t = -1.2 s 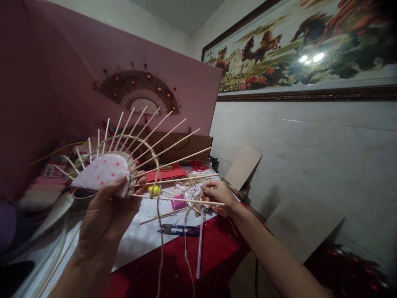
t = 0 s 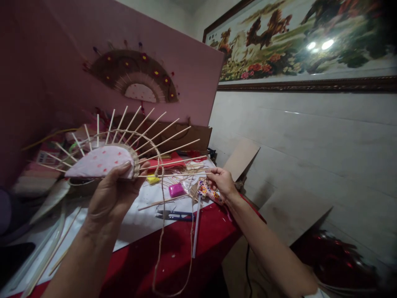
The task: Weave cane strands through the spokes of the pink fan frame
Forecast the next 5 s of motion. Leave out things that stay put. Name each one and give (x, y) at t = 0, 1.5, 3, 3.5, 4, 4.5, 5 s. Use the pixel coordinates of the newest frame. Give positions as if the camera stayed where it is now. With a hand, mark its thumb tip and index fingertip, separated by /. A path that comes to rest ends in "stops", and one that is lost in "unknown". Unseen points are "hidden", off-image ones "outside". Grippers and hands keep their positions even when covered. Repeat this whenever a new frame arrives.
pink fan frame with wooden spokes: (105, 157) (130, 172) stops
long tan cane strand: (160, 244) (167, 249) (177, 234) (184, 227) (169, 217) (217, 211) (180, 217)
left hand: (130, 167)/(123, 159) (205, 205)/(201, 204) (186, 201)/(182, 197) (174, 198)/(173, 195) (151, 181)/(146, 186) unknown
right hand: (204, 170)/(209, 174) (215, 172)/(215, 177) (184, 197)/(186, 207) (260, 181)/(258, 181) (323, 209)/(326, 213) (260, 185)/(258, 184) (197, 183)/(193, 185)

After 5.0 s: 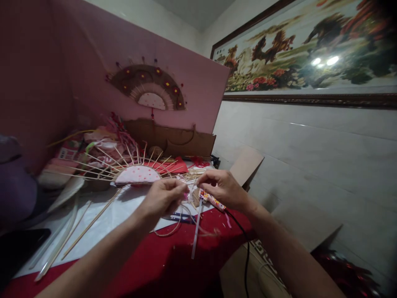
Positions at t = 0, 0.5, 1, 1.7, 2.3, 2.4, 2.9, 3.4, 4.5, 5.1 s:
long tan cane strand: (183, 215) (151, 213) (159, 217) (163, 220) (162, 224) (162, 224) (161, 223) (160, 226) (157, 224) (157, 224)
left hand: (193, 186)/(186, 196) (151, 183)/(146, 189) (166, 193)/(165, 194) (161, 190)/(159, 197) (162, 194)/(161, 198) (163, 195)/(161, 200) (163, 194)/(162, 202) (161, 192)/(159, 202) (164, 199)/(163, 202) (161, 193)/(159, 199)
right hand: (200, 185)/(196, 187) (174, 177)/(175, 182) (163, 194)/(164, 195) (161, 194)/(163, 197) (167, 191)/(169, 192) (166, 190)/(167, 193) (163, 191)/(166, 197) (165, 193)/(166, 196) (166, 192)/(167, 197) (167, 189)/(167, 194)

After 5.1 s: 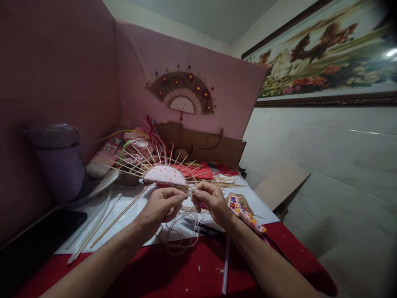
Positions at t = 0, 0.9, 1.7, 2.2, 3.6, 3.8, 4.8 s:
blue thread snips: (207, 229) (207, 229) (207, 229) (207, 229) (214, 203) (196, 200) (182, 198)
left hand: (187, 194)/(185, 201) (187, 193)/(183, 201) (186, 197)/(186, 200) (184, 191)/(180, 197) (180, 188)/(178, 192) (182, 188)/(179, 194) (186, 194)/(182, 203)
right hand: (194, 191)/(194, 197) (195, 188)/(191, 197) (194, 189)/(195, 198) (215, 170)/(212, 175) (220, 207)/(216, 206) (200, 198)/(202, 211) (185, 194)/(189, 202)

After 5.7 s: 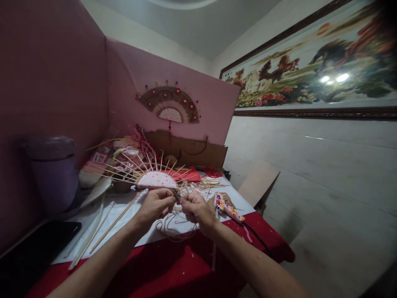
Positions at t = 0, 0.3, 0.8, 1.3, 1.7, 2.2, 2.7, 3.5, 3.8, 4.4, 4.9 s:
pink fan frame with wooden spokes: (156, 176) (156, 176) (156, 176) (156, 176) (156, 176) (156, 176) (156, 176) (160, 160) (160, 148) (163, 146) (160, 156)
long tan cane strand: (176, 225) (177, 225) (178, 222) (180, 223) (180, 223) (178, 221) (171, 225) (177, 223) (177, 219) (188, 220) (196, 220)
blue thread snips: (178, 197) (178, 197) (201, 190) (219, 179) (213, 187) (217, 188) stops
left hand: (179, 197)/(172, 204) (179, 197)/(171, 204) (179, 195)/(175, 202) (178, 192)/(176, 196) (176, 190)/(171, 198) (168, 184)/(166, 191) (147, 183)/(144, 186) (157, 173)/(154, 171) (158, 162)/(152, 159) (160, 156)/(157, 150) (185, 168)/(187, 163)
right hand: (179, 198)/(181, 203) (179, 198)/(182, 205) (197, 181)/(195, 191) (216, 181)/(216, 179) (211, 185)/(212, 184) (187, 190)/(186, 192) (173, 207)/(176, 216) (208, 192)/(205, 197) (202, 185)/(200, 186) (210, 169)/(208, 174) (208, 183)/(205, 186)

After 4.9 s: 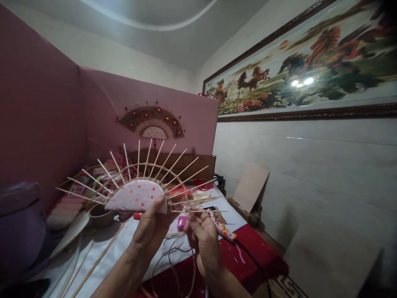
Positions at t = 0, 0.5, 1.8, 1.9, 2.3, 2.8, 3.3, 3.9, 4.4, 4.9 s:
pink fan frame with wooden spokes: (139, 189) (140, 199) (144, 202) (144, 202) (140, 201) (138, 198) (137, 199) (150, 203) (153, 204) (149, 202)
long tan cane strand: (180, 257) (174, 269) (183, 271) (184, 270) (197, 271) (208, 261) (207, 263) (194, 255) (192, 259) (189, 259)
left hand: (167, 197)/(168, 192) (164, 206)/(166, 204) (166, 208)/(168, 206) (166, 208)/(167, 206) (161, 207)/(162, 206) (161, 208)/(161, 206) (160, 206)/(161, 204) (168, 211)/(174, 212) (171, 213)/(177, 214) (165, 209)/(169, 210)
right hand: (190, 212)/(190, 212) (185, 227)/(183, 234) (195, 217)/(193, 220) (195, 217)/(194, 221) (212, 217)/(210, 214) (228, 211)/(227, 208) (228, 211)/(228, 208) (197, 208)/(198, 208) (187, 200)/(190, 191) unknown

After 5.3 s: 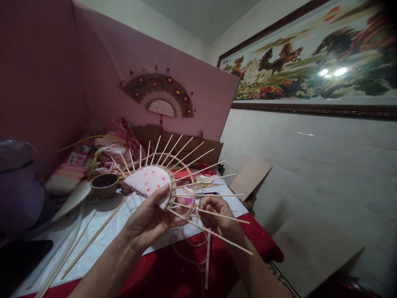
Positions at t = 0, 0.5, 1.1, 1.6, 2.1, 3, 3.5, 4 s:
pink fan frame with wooden spokes: (152, 180) (153, 179) (154, 179) (149, 177) (153, 175) (166, 183) (157, 177) (150, 176)
long tan cane strand: (192, 242) (193, 241) (195, 240) (196, 240) (204, 231) (203, 222) (199, 230) hidden
left hand: (171, 189)/(176, 190) (175, 192)/(181, 193) (175, 192)/(181, 193) (174, 191)/(177, 190) (175, 195)/(177, 195) (180, 202)/(187, 207) (179, 206)/(193, 203) (176, 212)/(186, 204)

